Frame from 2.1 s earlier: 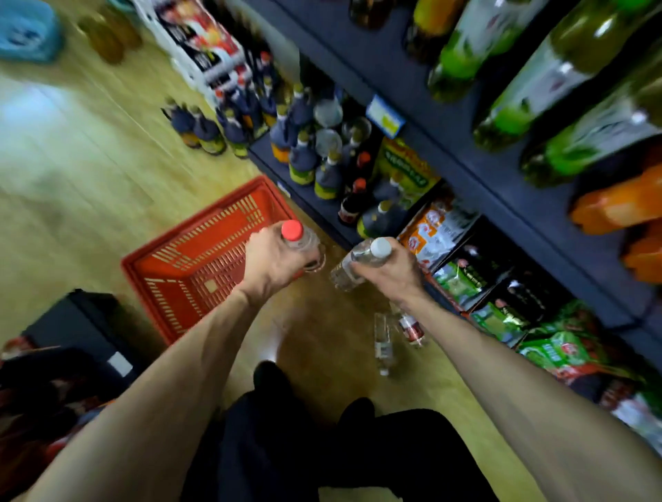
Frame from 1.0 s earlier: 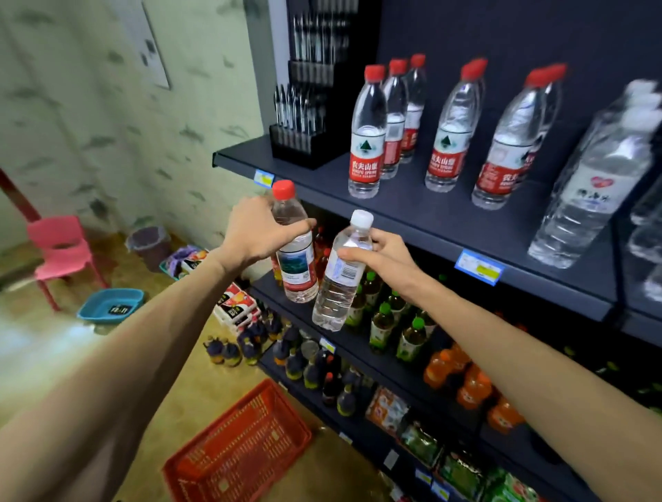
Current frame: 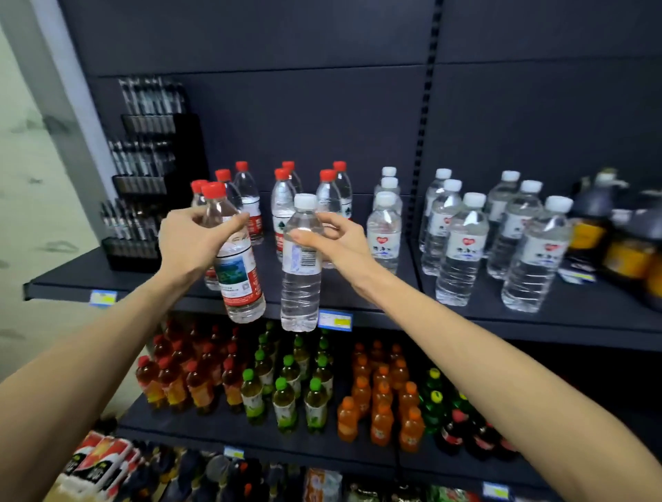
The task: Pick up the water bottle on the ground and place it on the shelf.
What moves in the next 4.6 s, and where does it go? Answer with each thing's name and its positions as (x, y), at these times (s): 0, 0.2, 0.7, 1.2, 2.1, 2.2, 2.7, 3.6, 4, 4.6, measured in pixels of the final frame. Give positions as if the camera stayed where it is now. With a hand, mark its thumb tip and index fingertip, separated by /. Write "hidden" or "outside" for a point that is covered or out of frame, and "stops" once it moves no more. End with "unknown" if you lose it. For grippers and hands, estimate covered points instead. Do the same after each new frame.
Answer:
red-capped water bottle with red label: (233, 257) (290, 259) (369, 276) (442, 273) (496, 284) (500, 279) (496, 282) (485, 289) (462, 289) (472, 275)
white-capped water bottle with white label: (302, 264) (348, 261) (452, 273) (514, 268) (630, 267) (621, 257) (591, 240) (562, 228) (554, 225) (552, 223)
left hand: (251, 211)/(239, 224) (310, 215)/(296, 230) (398, 229)/(378, 242) (475, 226)/(444, 243) (529, 233)/(497, 249) (525, 226)/(510, 238) (507, 231)/(496, 245) (491, 238)/(483, 239) (472, 233)/(458, 242) (491, 220)/(464, 241)
right hand: (300, 239)/(311, 225) (345, 231)/(356, 219) (452, 233)/(463, 222) (522, 230)/(531, 223) (645, 209)/(627, 231) (623, 202)/(615, 216) (592, 200)/(595, 214) (552, 202)/(563, 188) (536, 238)/(561, 230) (532, 236)/(555, 228)

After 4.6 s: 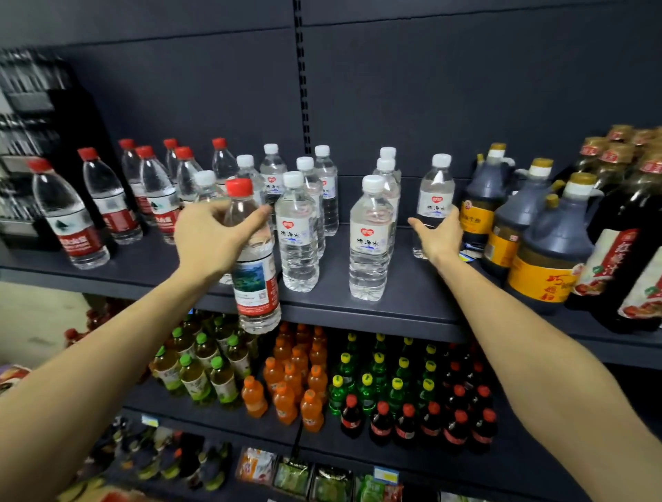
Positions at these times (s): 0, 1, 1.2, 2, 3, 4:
red-capped water bottle with red label: (251, 261) (292, 244) (299, 238) (284, 255) (100, 288) (105, 218)
left hand: (265, 201)/(255, 224) (316, 179)/(302, 202) (324, 175)/(309, 198) (307, 191)/(294, 214) (92, 237)/(94, 235) outside/(18, 240)
right hand: (410, 219)/(441, 210) (408, 214)/(440, 205) (407, 214)/(440, 204) (463, 189)/(483, 170) (84, 320)/(120, 290) (81, 242)/(127, 225)

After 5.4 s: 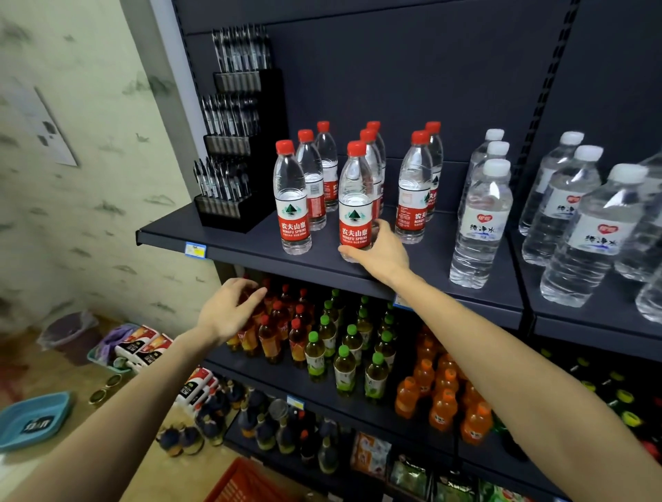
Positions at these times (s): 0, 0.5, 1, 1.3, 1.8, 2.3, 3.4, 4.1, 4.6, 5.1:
red-capped water bottle with red label: hidden outside outside outside outside outside outside outside outside (347, 494)
left hand: (265, 289)/(258, 287) (290, 315)/(272, 311) (314, 314)/(291, 302) (319, 346)/(295, 334) (337, 460)/(315, 438) outside outside outside outside outside/(293, 498)
right hand: (340, 249)/(371, 227) (353, 253)/(378, 228) (369, 298)/(363, 282) (362, 372)/(356, 362) (382, 469)/(382, 458) outside outside outside outside outside/(347, 492)

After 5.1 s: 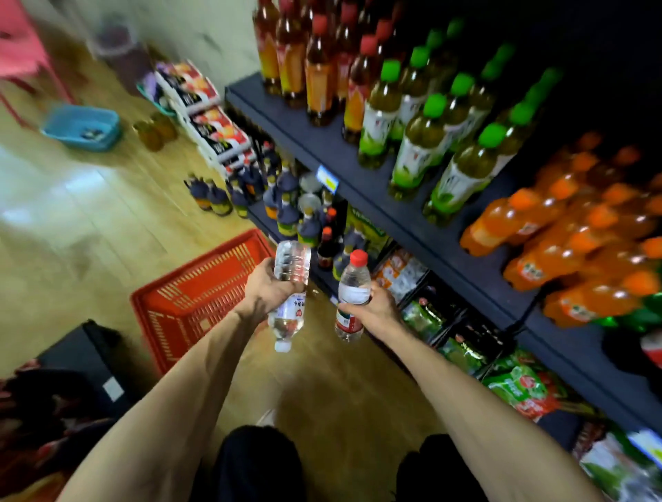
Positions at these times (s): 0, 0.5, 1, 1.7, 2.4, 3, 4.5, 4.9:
red-capped water bottle with red label: (353, 296) (320, 143) outside hidden hidden hidden hidden hidden
white-capped water bottle with white label: (289, 294) (121, 25) hidden hidden hidden hidden hidden hidden
left hand: (309, 287)/(288, 268) (204, 57)/(181, 39) unknown
right hand: (340, 311)/(354, 294) (288, 145)/(316, 121) unknown

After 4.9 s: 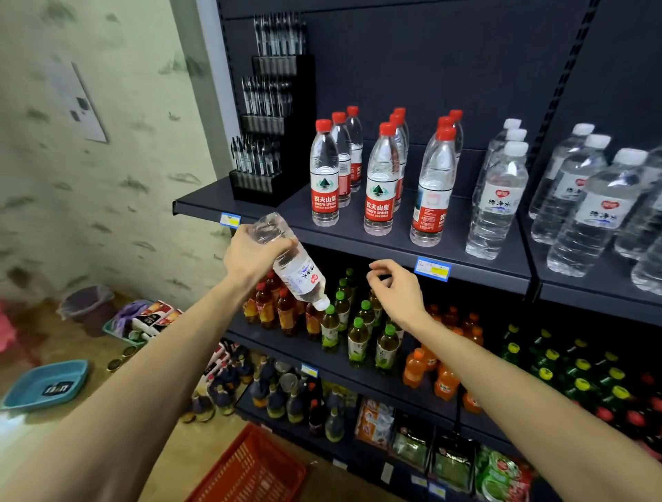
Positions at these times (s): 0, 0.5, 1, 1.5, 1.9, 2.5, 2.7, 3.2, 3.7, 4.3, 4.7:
white-capped water bottle with white label: (292, 262) (313, 261) (343, 265) (420, 253) (531, 234) outside outside outside outside outside outside
left hand: (295, 238)/(270, 234) (305, 246)/(287, 248) (331, 272)/(327, 268) (390, 239)/(371, 225) (479, 208)/(464, 203) outside outside outside outside outside outside
right hand: (368, 276)/(368, 269) (352, 268)/(345, 279) (374, 246)/(371, 249) (411, 228)/(426, 210) (519, 204)/(535, 183) outside outside outside outside outside outside

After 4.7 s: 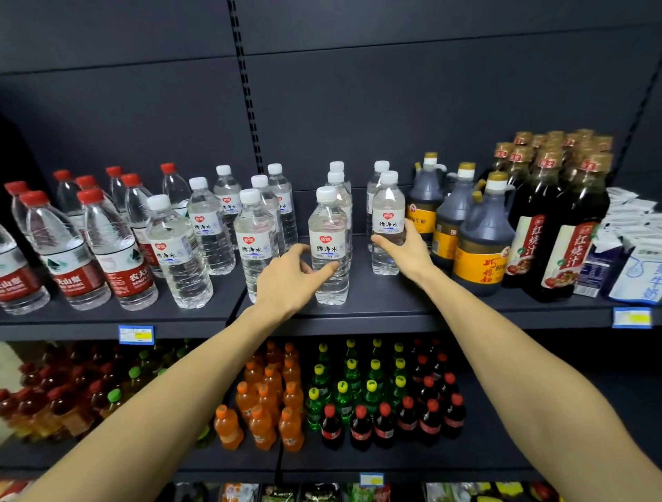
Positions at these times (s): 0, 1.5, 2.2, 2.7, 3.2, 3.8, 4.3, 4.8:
left hand: (336, 259)/(313, 246) (334, 252)/(303, 247) (239, 216)/(237, 231) (65, 242)/(76, 256) (63, 281)/(42, 272) (87, 278)/(66, 260) (82, 284)/(71, 265) (80, 285)/(73, 263)
right hand: (373, 239)/(392, 221) (382, 214)/(420, 191) (326, 165)/(359, 123) (134, 246)/(140, 195) (103, 283)/(146, 251) (114, 293)/(140, 266) (98, 287)/(139, 272) (98, 285)/(133, 267)

